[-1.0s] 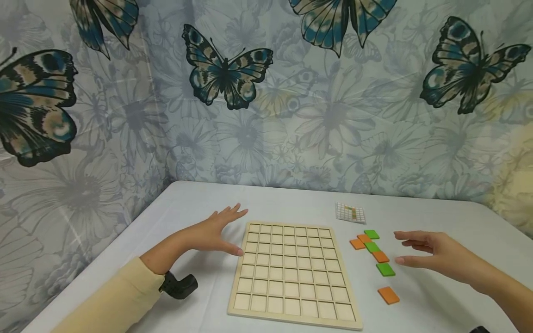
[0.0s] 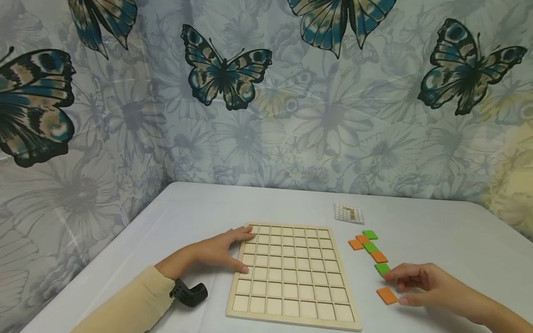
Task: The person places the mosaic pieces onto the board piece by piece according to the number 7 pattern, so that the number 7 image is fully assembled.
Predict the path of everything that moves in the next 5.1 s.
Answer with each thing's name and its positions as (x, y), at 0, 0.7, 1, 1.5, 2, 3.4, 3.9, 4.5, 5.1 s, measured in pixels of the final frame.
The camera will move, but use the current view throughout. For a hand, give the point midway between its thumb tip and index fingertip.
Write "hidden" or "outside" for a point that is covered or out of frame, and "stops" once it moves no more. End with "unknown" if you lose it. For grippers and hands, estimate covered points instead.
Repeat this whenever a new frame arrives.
orange square tile: (387, 296) (387, 296) (388, 296) (389, 296) (384, 283) (316, 242) (290, 232) (272, 229) (276, 236)
right hand: (402, 290) (398, 295) (399, 296) (401, 298) (396, 285) (325, 243) (300, 235) (281, 232) (284, 238)

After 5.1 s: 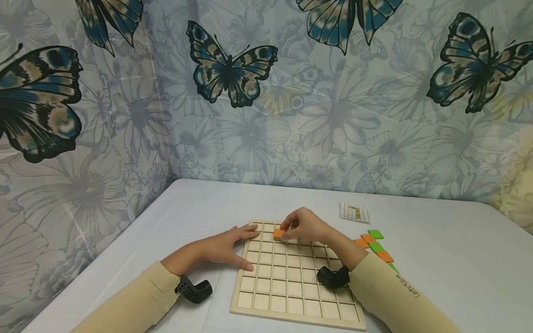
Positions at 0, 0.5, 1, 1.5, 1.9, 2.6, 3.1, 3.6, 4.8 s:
right hand: (288, 236) (289, 240) (289, 240) (289, 239) (290, 230) (337, 227) (366, 241) (383, 253) (399, 272)

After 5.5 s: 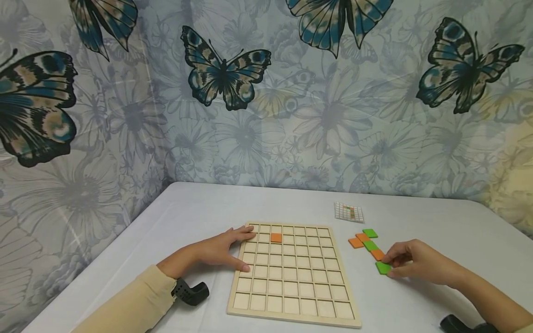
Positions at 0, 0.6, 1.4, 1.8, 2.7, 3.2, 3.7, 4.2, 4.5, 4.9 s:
green square tile: (384, 268) (382, 263) (358, 247) (338, 238) (303, 231) (288, 227) (286, 228) (289, 233) (289, 236) (289, 238)
right hand: (394, 271) (390, 266) (365, 250) (348, 241) (312, 234) (298, 230) (294, 232) (297, 236) stops

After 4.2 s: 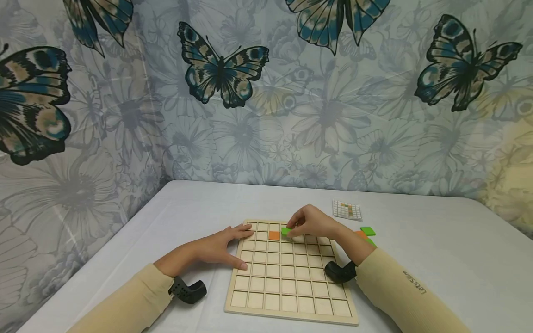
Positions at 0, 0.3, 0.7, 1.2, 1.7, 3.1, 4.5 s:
right hand: (295, 235) (295, 238) (296, 239) (295, 239) (297, 227) (361, 244) (385, 255)

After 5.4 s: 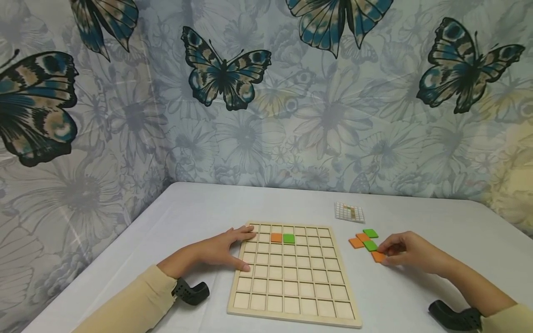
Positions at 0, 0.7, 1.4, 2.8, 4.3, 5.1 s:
orange square tile: (379, 256) (374, 248) (354, 239) (309, 231) (301, 238) (301, 238)
right hand: (389, 260) (382, 253) (361, 243) (316, 233) (308, 240) (309, 241)

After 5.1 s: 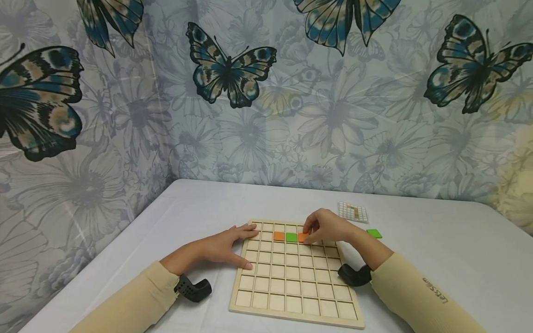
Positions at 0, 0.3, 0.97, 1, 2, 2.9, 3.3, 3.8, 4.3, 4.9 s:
right hand: (312, 240) (314, 237) (342, 230) (344, 230) (376, 245) (383, 251) (384, 252) (383, 252) (384, 253) (383, 249)

